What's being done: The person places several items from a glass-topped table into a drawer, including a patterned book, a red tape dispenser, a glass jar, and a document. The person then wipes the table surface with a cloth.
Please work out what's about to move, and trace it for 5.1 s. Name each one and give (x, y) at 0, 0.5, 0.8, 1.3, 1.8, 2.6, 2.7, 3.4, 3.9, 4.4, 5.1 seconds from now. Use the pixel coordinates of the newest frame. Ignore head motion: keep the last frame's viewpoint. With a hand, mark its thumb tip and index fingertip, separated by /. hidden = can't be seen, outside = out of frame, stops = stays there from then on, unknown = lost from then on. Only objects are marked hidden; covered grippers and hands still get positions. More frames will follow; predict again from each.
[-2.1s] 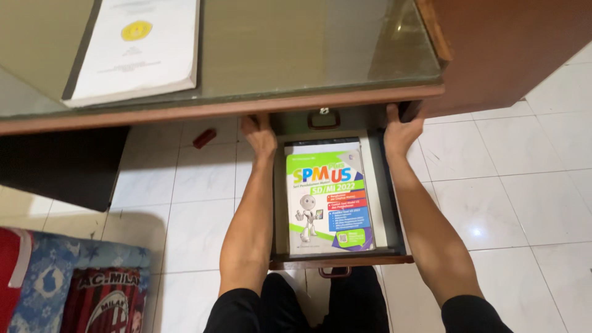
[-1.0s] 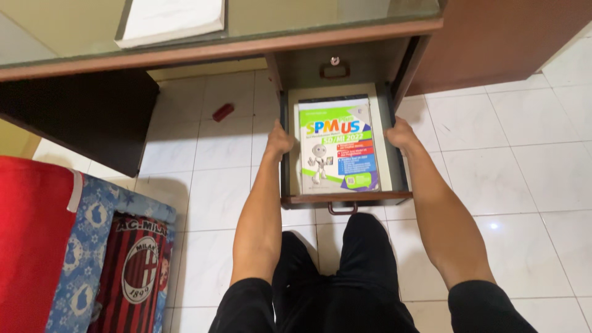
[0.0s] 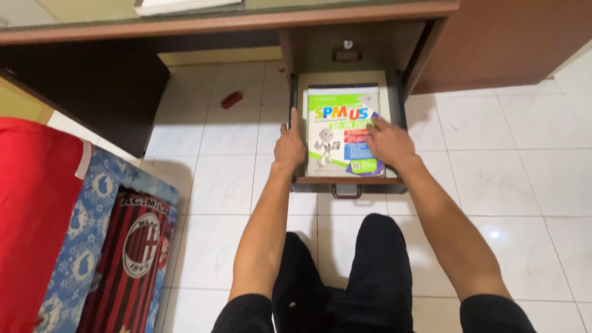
white bound document with yellow emblem: (189, 5) (189, 5) (189, 5) (189, 5) (189, 5) (189, 5) (189, 5) outside (202, 12) (205, 46) (222, 91)
left hand: (299, 144)/(292, 108) (334, 153)/(330, 132) (330, 151)/(327, 132) (284, 206)/(279, 187) (172, 237)/(178, 228) (101, 17)/(104, 21) outside/(108, 2) outside outside/(134, 8) (126, 46)/(141, 50) (131, 84)/(149, 94)
right hand: (368, 136)/(371, 125) (354, 144)/(365, 122) (353, 148)/(365, 127) (406, 159)/(411, 152) (360, 113)/(381, 117) outside outside outside outside (202, 26)/(228, 37) (215, 84)/(227, 61)

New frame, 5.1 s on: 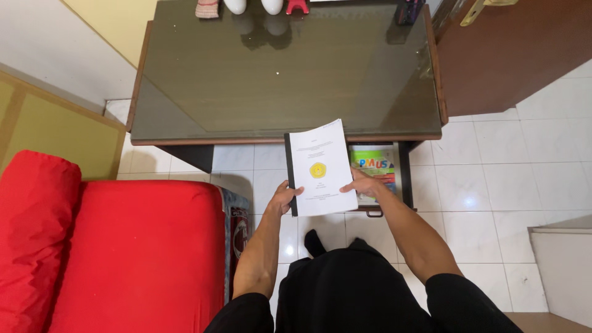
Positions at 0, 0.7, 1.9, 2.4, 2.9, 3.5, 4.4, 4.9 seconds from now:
white bound document with yellow emblem: (320, 169) (377, 204) (377, 169) (380, 166) (378, 169) stops
left hand: (303, 188)/(299, 182) (360, 222)/(351, 207) (358, 177)/(349, 166) (360, 169)/(355, 165) (357, 176)/(355, 171) (366, 167)/(357, 154) (368, 151)/(365, 138) (369, 166)/(359, 161)
right hand: (341, 192)/(336, 172) (401, 223)/(392, 210) (391, 187)/(393, 178) (388, 172)/(406, 158) (389, 175)/(403, 161) (393, 175)/(407, 160) (399, 155)/(417, 137) (394, 167)/(407, 159)

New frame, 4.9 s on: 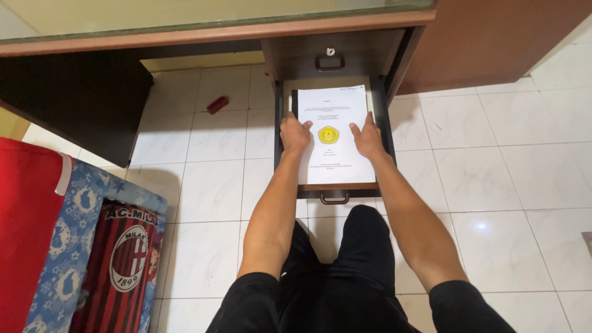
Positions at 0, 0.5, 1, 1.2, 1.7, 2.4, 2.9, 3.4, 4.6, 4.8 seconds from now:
white bound document with yellow emblem: (331, 135) (330, 132) (329, 131) (326, 125) (325, 136) (320, 131) stops
left hand: (310, 123)/(296, 117) (303, 125)/(290, 120) (299, 125)/(286, 120) (297, 122)/(284, 117) (302, 129)/(303, 122) (309, 128)/(295, 114) (328, 139)/(317, 118) (324, 104)/(321, 87) (326, 131)/(319, 112) (320, 138)/(310, 117)
right hand: (353, 125)/(373, 112) (354, 127)/(369, 115) (351, 125)/(356, 113) (350, 123)/(359, 110) (346, 132)/(354, 118) (347, 136)/(357, 145) (341, 132)/(353, 111) (329, 110)/(329, 91) (329, 126)/(330, 106) (338, 135)/(339, 117)

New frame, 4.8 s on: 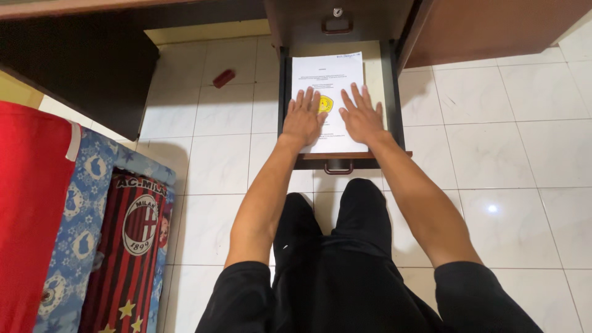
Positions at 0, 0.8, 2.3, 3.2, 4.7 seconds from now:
left hand: (324, 114)/(315, 92) (311, 143)/(320, 124) (325, 99)/(312, 82) (314, 115)/(302, 97) (292, 142)/(291, 145)
right hand: (343, 110)/(345, 93) (355, 143)/(357, 113) (343, 100)/(349, 82) (353, 111)/(362, 93) (377, 144)/(378, 156)

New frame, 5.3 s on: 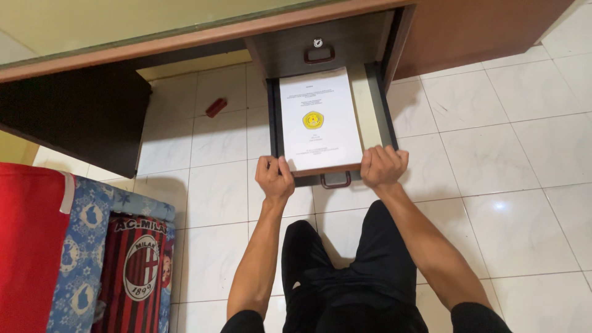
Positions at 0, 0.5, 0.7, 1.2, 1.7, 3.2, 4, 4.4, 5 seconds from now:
dark wooden desk drawer: (330, 128) (331, 122) (327, 124) (331, 125) (329, 115) (322, 88) (315, 93) stops
left hand: (281, 158)/(283, 165) (262, 151)/(268, 161) (257, 156)/(267, 167) (260, 138)/(271, 153) (260, 119)/(270, 136) (265, 86)/(260, 87) (267, 203)/(270, 198) (287, 187)/(293, 183) (263, 240)/(277, 238)
right hand: (369, 148)/(370, 159) (414, 135)/(405, 139) (415, 138)/(401, 149) (415, 126)/(402, 141) (409, 103)/(395, 118) (373, 68)/(396, 68) (333, 174)/(335, 173) (311, 189)/(312, 189) (348, 209)/(348, 211)

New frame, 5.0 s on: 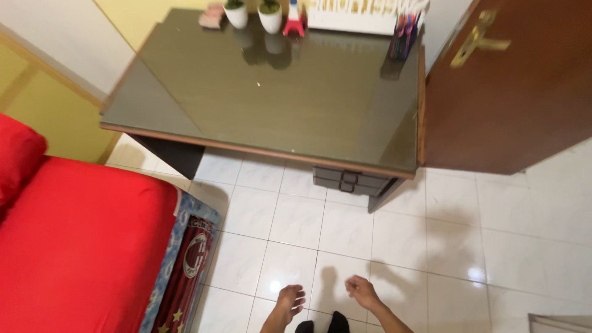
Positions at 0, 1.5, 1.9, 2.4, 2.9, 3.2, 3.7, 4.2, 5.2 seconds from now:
small round green plant in white pot: (236, 13) (236, 13) (236, 13) (236, 13) (236, 13) (236, 13) (252, 13) (244, 13) (197, 10)
left hand: (298, 283)/(304, 284) (210, 198)/(215, 197) (220, 151)/(223, 153) (238, 94)/(233, 91) (226, 52)/(222, 52) (230, 33)/(229, 31) (233, 10)/(236, 10) (234, 24)/(239, 22) (186, 17)/(193, 21)
right hand: (343, 282)/(342, 282) (298, 160)/(300, 162) (288, 122)/(289, 125) (280, 86)/(281, 87) (264, 60)/(265, 61) (247, 35)/(254, 30) (247, 34)/(254, 35) (238, 33)/(242, 29) (191, 25)/(194, 25)

